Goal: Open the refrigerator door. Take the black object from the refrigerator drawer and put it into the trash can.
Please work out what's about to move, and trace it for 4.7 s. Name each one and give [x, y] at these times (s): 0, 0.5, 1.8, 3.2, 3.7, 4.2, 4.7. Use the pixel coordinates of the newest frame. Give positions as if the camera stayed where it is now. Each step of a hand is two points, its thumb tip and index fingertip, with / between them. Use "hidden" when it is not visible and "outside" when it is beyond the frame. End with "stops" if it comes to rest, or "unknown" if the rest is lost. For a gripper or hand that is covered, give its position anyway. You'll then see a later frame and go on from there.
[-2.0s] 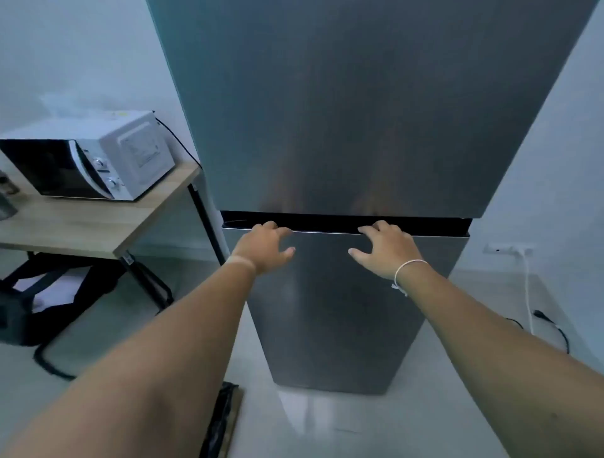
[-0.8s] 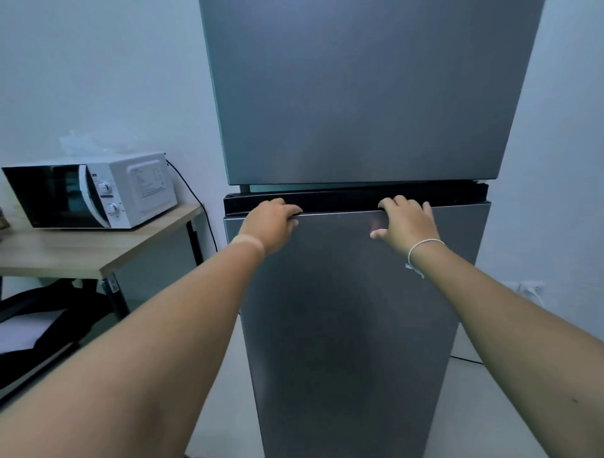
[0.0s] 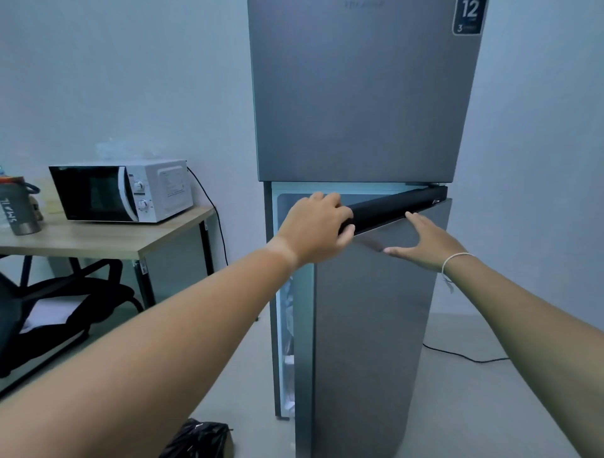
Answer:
gray lower refrigerator door: [368, 330] [403, 378] [487, 374] [431, 416] stops
left hand: [352, 219]/[346, 220] [423, 252]/[415, 262] [593, 352]/[586, 319] [326, 361]/[325, 339] [305, 340]/[305, 325] [308, 336]/[305, 327] [309, 334]/[304, 337]
right hand: [383, 249]/[406, 210] [413, 339]/[433, 279] outside [349, 381]/[350, 367] [335, 352]/[340, 344] [327, 342]/[330, 337] [325, 335]/[327, 332]

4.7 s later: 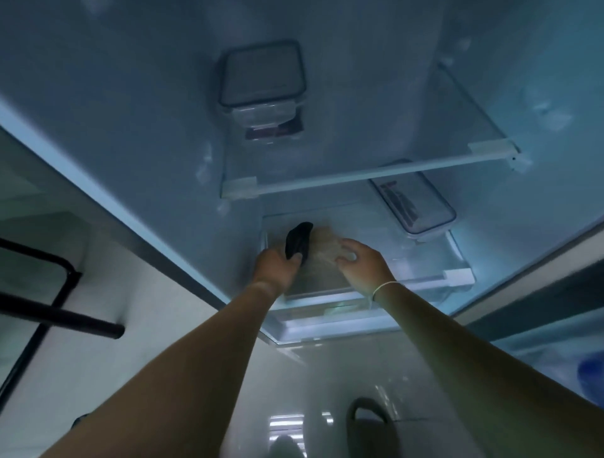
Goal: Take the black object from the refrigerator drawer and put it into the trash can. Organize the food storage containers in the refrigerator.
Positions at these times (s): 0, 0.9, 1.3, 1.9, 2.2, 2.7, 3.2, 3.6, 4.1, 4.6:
black oblong object: [298, 242] [302, 247] [307, 266] [221, 384] [135, 441] outside outside hidden hidden hidden
left hand: [300, 254]/[290, 255] [303, 259]/[297, 250] [295, 278]/[297, 264] [200, 400]/[213, 366] outside/[121, 429] outside outside [97, 426]/[122, 386] [312, 288]/[314, 275] [382, 227]/[372, 225]
right hand: [336, 257]/[337, 239] [321, 238]/[316, 222] [335, 260]/[330, 252] [264, 363]/[252, 366] [180, 419]/[177, 405] outside outside [190, 413]/[171, 429] [398, 289]/[396, 303] [438, 223]/[443, 213]

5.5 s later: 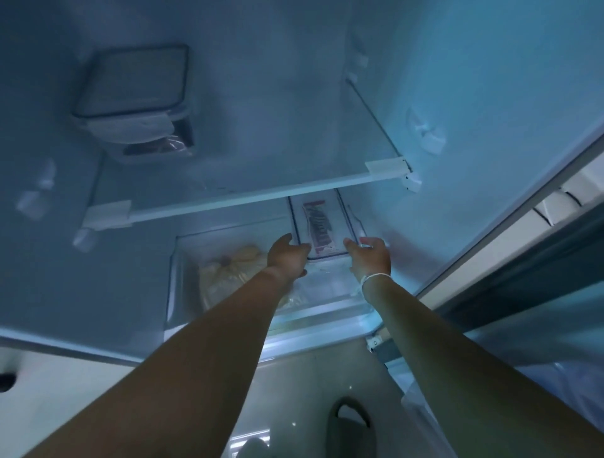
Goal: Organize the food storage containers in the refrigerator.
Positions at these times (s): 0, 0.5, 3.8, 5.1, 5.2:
clear lidded container with red packet: [321, 225] [317, 255] [238, 89] [203, 61] [203, 61]
clear lidded container with dark packet: [137, 99] [137, 99] [142, 97] [63, 63] [63, 63]
left hand: [308, 241]/[288, 233] [295, 270]/[280, 260] [150, 117]/[160, 91] [106, 93]/[112, 26] [77, 80]/[81, 0]
right hand: [339, 239]/[349, 241] [339, 276]/[344, 277] [274, 80]/[270, 92] [259, 38]/[292, 64] [225, 17]/[267, 49]

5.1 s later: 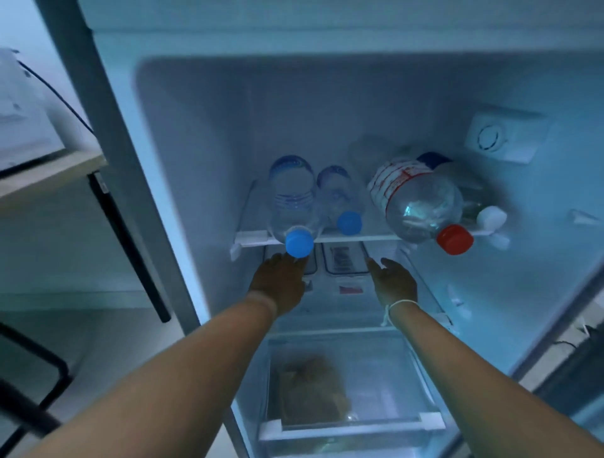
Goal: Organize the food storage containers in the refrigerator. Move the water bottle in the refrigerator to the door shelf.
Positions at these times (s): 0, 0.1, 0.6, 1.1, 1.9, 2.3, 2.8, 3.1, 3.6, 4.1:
small blue-capped water bottle: [340, 198] [340, 198] [340, 198] [338, 196] [329, 196] [330, 198] [332, 201] [340, 207] [364, 233] [410, 291]
large blue-capped water bottle: [294, 203] [294, 203] [294, 203] [295, 199] [282, 205] [279, 206] [281, 207] [283, 203] [289, 204] [309, 212]
left hand: [302, 278]/[305, 247] [304, 281]/[306, 247] [262, 283]/[275, 270] [302, 189]/[283, 170] [310, 193]/[270, 161] [306, 192]/[266, 164] [301, 189]/[266, 166] [303, 188]/[267, 166] [314, 193]/[268, 177] [343, 202]/[296, 182]
right hand: [370, 258]/[380, 261] [363, 259]/[372, 261] [352, 261]/[360, 254] [343, 222]/[353, 197] [310, 205]/[339, 175] [313, 207]/[342, 169] [320, 215]/[345, 176] [327, 226]/[350, 183] [360, 252]/[375, 229] [413, 311]/[417, 292]

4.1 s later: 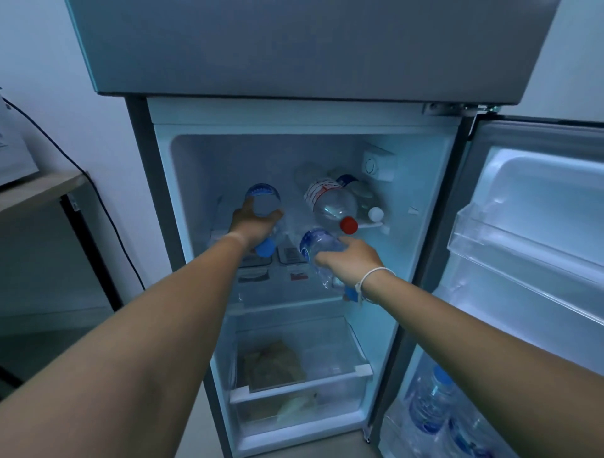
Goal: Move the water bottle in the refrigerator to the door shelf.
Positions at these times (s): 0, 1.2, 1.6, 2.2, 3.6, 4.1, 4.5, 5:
small blue-capped water bottle: [327, 261] [329, 288] [332, 295] [405, 380] outside outside outside outside
large blue-capped water bottle: [263, 217] [289, 204] [289, 203] [297, 212] stops
left hand: [281, 206]/[252, 195] [309, 193]/[278, 187] [291, 187]/[270, 185] [407, 271]/[405, 260] [537, 381]/[505, 337] stops
right hand: [315, 257]/[321, 251] [325, 290]/[329, 288] [325, 298]/[334, 293] [400, 383]/[414, 373] outside outside outside outside/[603, 455]

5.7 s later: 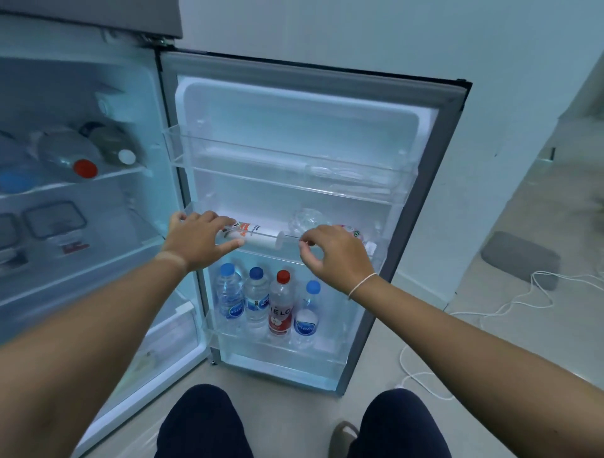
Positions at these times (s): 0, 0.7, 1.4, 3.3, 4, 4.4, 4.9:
clear bottle with pink label: [326, 229] [326, 229] [308, 264] [330, 323] [329, 321] [330, 322] [336, 334]
left hand: [242, 239]/[233, 222] [241, 239]/[232, 222] [240, 239]/[231, 222] [244, 239]/[230, 225] [244, 240]/[229, 226] [242, 241]/[227, 226] [293, 261]/[279, 227]
right hand: [302, 241]/[301, 246] [323, 238]/[336, 231] [312, 256]/[315, 254] [331, 320]/[327, 305] [327, 320]/[324, 302] [330, 323]/[328, 300] [390, 299]/[386, 298]

